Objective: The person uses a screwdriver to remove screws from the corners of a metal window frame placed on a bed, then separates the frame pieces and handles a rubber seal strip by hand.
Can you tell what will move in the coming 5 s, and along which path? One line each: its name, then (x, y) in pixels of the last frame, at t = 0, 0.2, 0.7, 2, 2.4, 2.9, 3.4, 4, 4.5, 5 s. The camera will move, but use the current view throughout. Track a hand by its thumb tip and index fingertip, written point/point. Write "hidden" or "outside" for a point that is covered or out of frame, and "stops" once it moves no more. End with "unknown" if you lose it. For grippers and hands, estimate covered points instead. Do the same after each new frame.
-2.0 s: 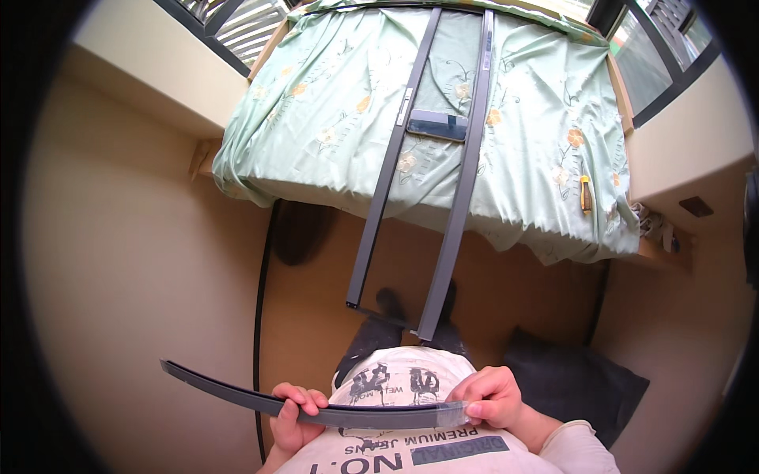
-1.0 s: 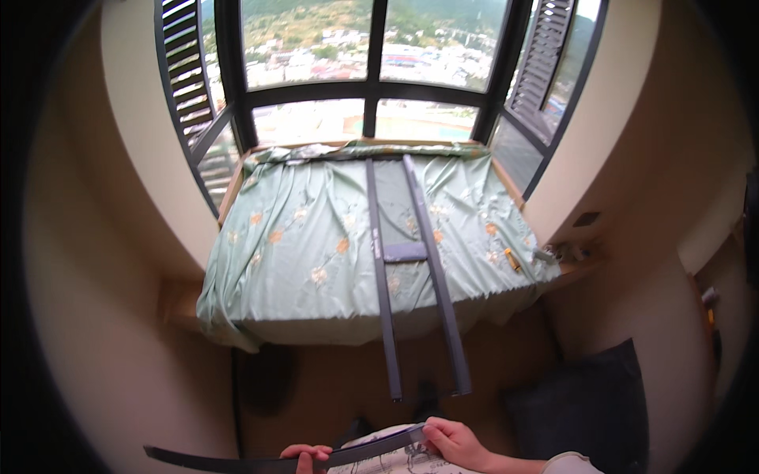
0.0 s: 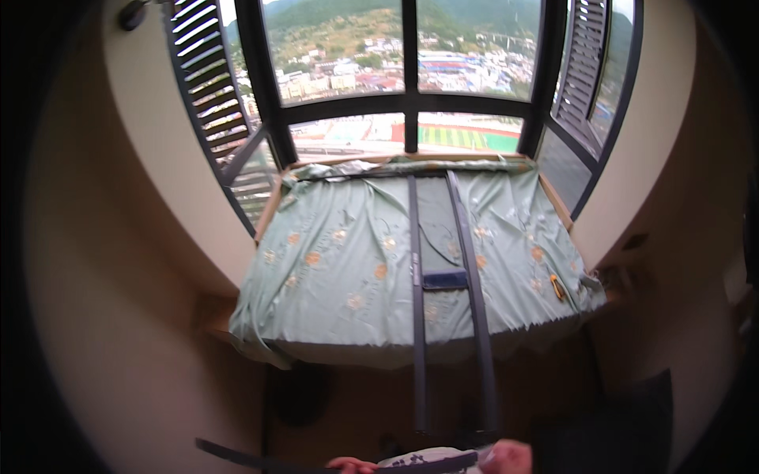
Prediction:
short dark gray metal frame bar: (332, 470) (338, 466) (480, 386) (512, 419) outside outside outside (524, 464) (462, 452) (455, 473)
piece of clear plastic wrap: (484, 456) (547, 379) hidden (548, 248) hidden hidden hidden hidden hidden hidden
piece of clear plastic wrap: hidden hidden hidden (407, 418) (429, 464) (412, 469) (384, 449) hidden hidden hidden
left hand: (347, 465)/(354, 462) (387, 458)/(393, 456) (487, 375)/(489, 371) (405, 423)/(401, 412) (421, 467)/(425, 454) (400, 467)/(402, 473) (380, 443)/(380, 446) (461, 418)/(464, 423) (298, 424)/(307, 414) (285, 434)/(292, 426)
right hand: (499, 446)/(493, 463) (543, 397)/(531, 409) (552, 276)/(553, 267) (555, 419)/(546, 428) (469, 473)/(438, 471) outside/(426, 471) (462, 469)/(435, 457) (501, 441)/(479, 440) (587, 438)/(558, 431) (575, 459)/(561, 448)

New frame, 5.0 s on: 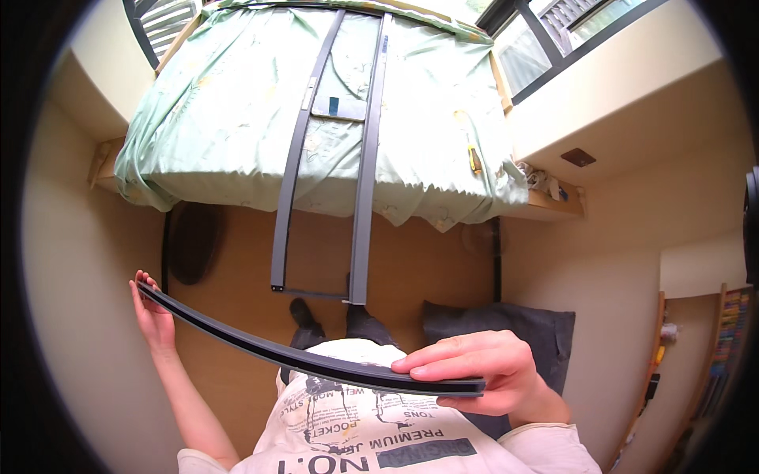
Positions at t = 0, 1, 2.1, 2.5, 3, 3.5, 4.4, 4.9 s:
short dark gray metal frame bar: (279, 354) (219, 363) (445, 376) (188, 353) (119, 396) hidden (150, 416) (181, 160)
left hand: (131, 284)/(138, 272) (138, 315)/(147, 299) (297, 416)/(283, 399) (300, 405)/(290, 392) (268, 412)/(254, 404) (187, 387)/(223, 335) (214, 389)/(198, 384) (224, 207)/(228, 205)
right hand: (439, 397)/(414, 370) (579, 306)/(564, 292) (624, 283)/(614, 283) (376, 400)/(354, 378) (274, 418)/(252, 403) (236, 450)/(224, 445) (295, 376)/(279, 367) (262, 252)/(258, 245)

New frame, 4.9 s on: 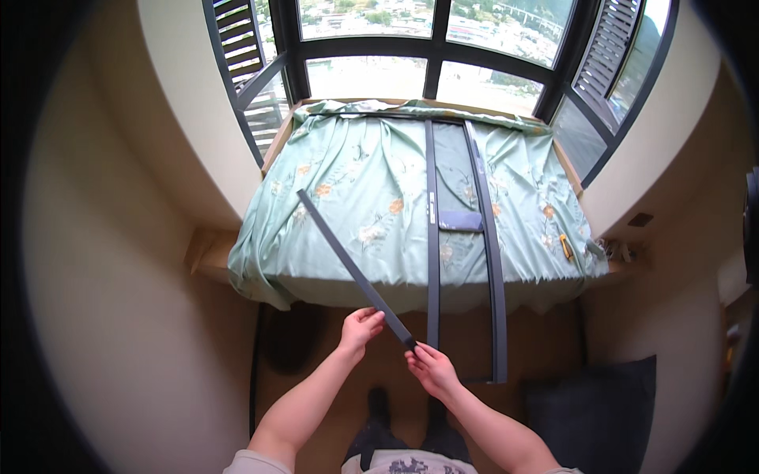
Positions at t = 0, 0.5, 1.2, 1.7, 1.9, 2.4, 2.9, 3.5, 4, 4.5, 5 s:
short dark gray metal frame bar: (356, 273) (359, 214) (385, 215) (356, 227) (363, 222) (350, 212) (398, 183) (595, 157) (606, 166) (611, 179) (607, 200)
left hand: (381, 313)/(381, 311) (264, 400)/(358, 418) (424, 336)/(428, 336) (368, 279)/(368, 287) (377, 275)/(368, 282) (366, 270)/(358, 275) (404, 241)/(410, 248) (584, 225)/(584, 234) (609, 245)/(608, 253) (628, 241)/(626, 248) (617, 257)/(621, 264)
right hand: (421, 350)/(414, 344) (391, 278)/(388, 276) (541, 316)/(536, 316) (559, 292)/(556, 293) (575, 315)/(572, 315) (585, 308)/(580, 310) (583, 300)/(579, 303) (593, 173)/(586, 171) (605, 184)/(601, 178) (607, 198)/(600, 193) (599, 215)/(593, 212)

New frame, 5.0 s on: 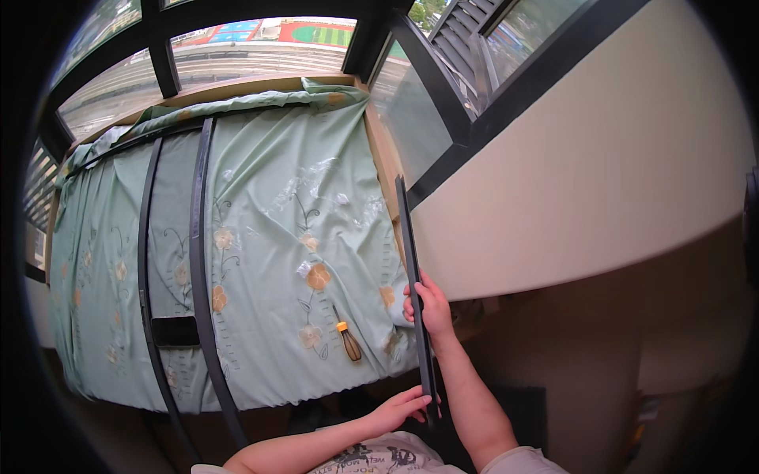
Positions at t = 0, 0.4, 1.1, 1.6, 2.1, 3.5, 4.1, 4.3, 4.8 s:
short dark gray metal frame bar: (416, 296) (415, 289) (384, 304) (199, 325) (88, 339) (95, 336) stops
yellow and black screwdriver: (347, 337) (347, 337) (347, 337) (347, 337) (347, 337) (396, 424) (385, 437) (339, 460) (324, 466)
left hand: (430, 396)/(440, 401) (417, 384)/(432, 389) (399, 397)/(415, 399) (233, 423)/(243, 422) (131, 397)/(132, 397) unknown
right hand: (417, 284)/(410, 270) (402, 292)/(417, 266) (378, 288)/(380, 260) (336, 321)/(331, 303) (373, 345)/(379, 334) (396, 420)/(395, 419) (388, 433)/(390, 434) (346, 452)/(346, 451) (334, 458)/(333, 457)

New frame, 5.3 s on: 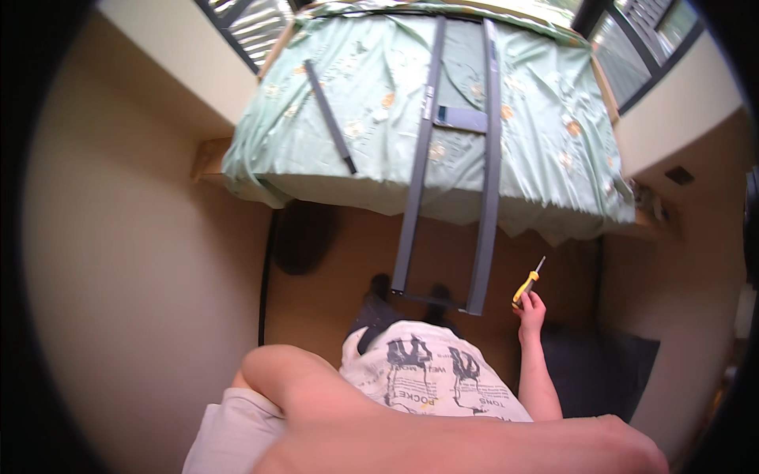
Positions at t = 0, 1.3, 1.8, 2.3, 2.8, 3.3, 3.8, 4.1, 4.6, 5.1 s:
yellow and black screwdriver: (528, 284) (449, 367) (383, 358) (406, 344) (457, 342) (460, 337) (458, 338) (459, 339) (460, 339) (472, 338)
right hand: (524, 293)/(521, 291) (446, 373)/(444, 371) (376, 363)/(374, 354) (388, 348)/(395, 341) (442, 352)/(446, 341) (449, 355)/(452, 344) (443, 352)/(456, 347) (444, 354)/(458, 347) (441, 350)/(460, 341) (471, 372)/(467, 351)

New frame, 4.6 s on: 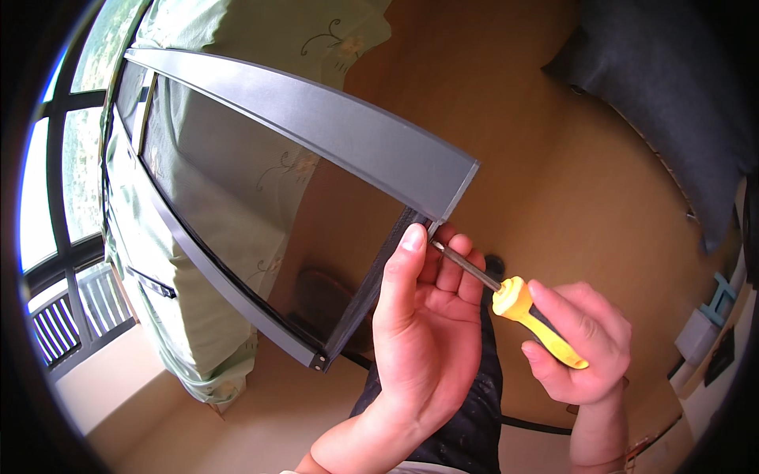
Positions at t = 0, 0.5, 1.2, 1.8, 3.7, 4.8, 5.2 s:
yellow and black screwdriver: (522, 307) (537, 302) (532, 300) (544, 298) (545, 296) (570, 325) (594, 365)
left hand: (402, 239)/(425, 232) (434, 253)/(429, 233) (445, 259)/(435, 225) (462, 254)/(454, 210) (437, 246)/(434, 217) (439, 246)/(434, 219) (445, 237)/(434, 221)
right hand: (529, 335)/(536, 280) (651, 327)/(579, 255) (596, 315)/(568, 277) (603, 331)/(576, 277) (571, 339)/(596, 284) (575, 355)/(597, 338) (600, 385)/(613, 364)

